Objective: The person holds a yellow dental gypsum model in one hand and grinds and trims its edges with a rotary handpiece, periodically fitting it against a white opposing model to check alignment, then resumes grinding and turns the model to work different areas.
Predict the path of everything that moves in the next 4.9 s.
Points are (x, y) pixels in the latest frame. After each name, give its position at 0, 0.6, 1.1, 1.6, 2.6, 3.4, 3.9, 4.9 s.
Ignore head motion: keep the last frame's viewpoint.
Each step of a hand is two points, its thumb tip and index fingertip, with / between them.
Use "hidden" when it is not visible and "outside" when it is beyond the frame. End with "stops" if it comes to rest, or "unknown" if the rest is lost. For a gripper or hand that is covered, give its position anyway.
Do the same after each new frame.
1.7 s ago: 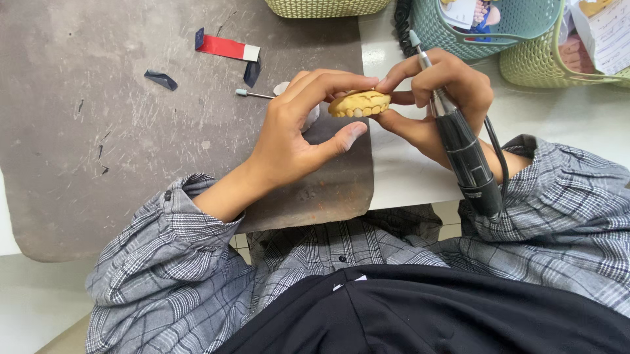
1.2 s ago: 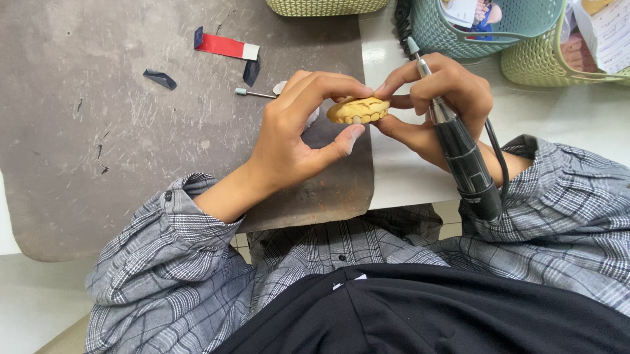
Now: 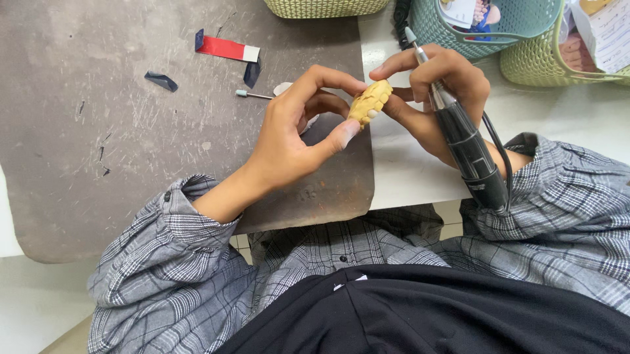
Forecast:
yellow dental gypsum model: (370, 103) (359, 106) (352, 116) (354, 121) (359, 131) (367, 117) stops
black rotary handpiece: (461, 138) (460, 140) (462, 151) (461, 151) (468, 154) (476, 149) stops
left hand: (355, 127)/(352, 89) (362, 137)/(343, 76) (363, 138)/(329, 91) (364, 138)/(354, 105) (365, 154)/(323, 119) (356, 136)/(333, 118) (352, 133)/(329, 112) (353, 137)/(354, 110)
right hand: (378, 97)/(413, 90) (381, 103)/(411, 99) (375, 121)/(407, 114) (375, 127)/(408, 114) (384, 135)/(414, 123) (391, 130)/(424, 112) (384, 130)/(421, 115) (385, 125)/(419, 111)

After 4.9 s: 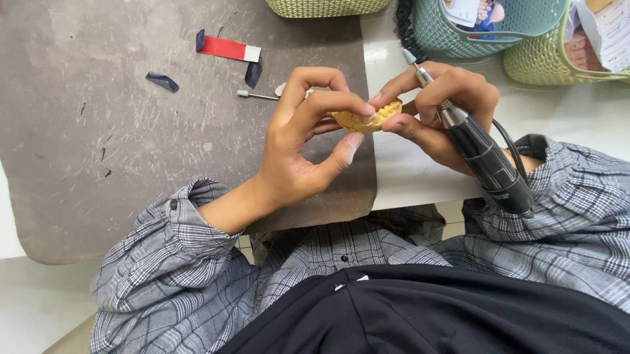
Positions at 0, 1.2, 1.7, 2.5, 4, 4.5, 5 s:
yellow dental gypsum model: (369, 118) (361, 122) (351, 113) (361, 117) (343, 114) (351, 113) (380, 134)
black rotary handpiece: (474, 148) (465, 155) (451, 173) (455, 161) (447, 93) (446, 86) (452, 90)
left hand: (354, 136)/(356, 110) (348, 132)/(345, 120) (348, 141)/(333, 106) (350, 142)/(331, 115) (327, 108)/(326, 52) (330, 106)/(324, 70) (369, 168)/(355, 108)
right hand: (387, 124)/(421, 111) (372, 134)/(406, 119) (371, 143)/(403, 138) (381, 139)/(415, 122) (371, 101)/(377, 100) (384, 105)/(385, 95) (425, 115)/(407, 106)

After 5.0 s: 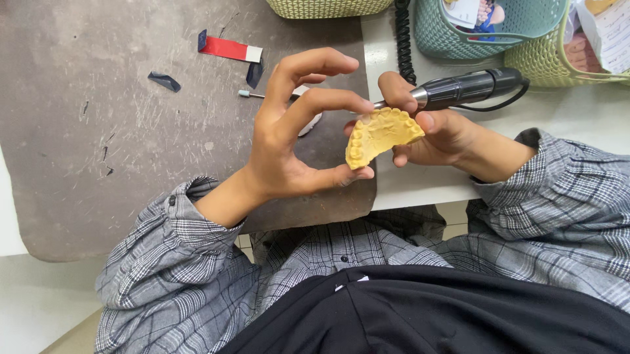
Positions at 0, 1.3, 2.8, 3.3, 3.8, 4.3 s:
yellow dental gypsum model: (381, 135) (391, 148) (376, 103) (391, 87) (385, 58) (375, 86)
black rotary handpiece: (453, 91) (451, 96) (464, 90) (474, 76) (482, 98) (455, 135)
white dental gypsum model: (305, 110) (305, 110) (305, 110) (304, 106) (341, 71) (356, 96)
left hand: (370, 169)/(356, 109) (370, 172)/(357, 126) (365, 130)/(337, 103) (313, 134)/(305, 80) (346, 110)/(325, 32) (357, 133)/(344, 75)
right hand: (425, 116)/(408, 107) (433, 111)/(406, 117) (414, 105)/(405, 87) (429, 83)/(418, 66) (389, 87)/(426, 42) (370, 127)/(413, 86)

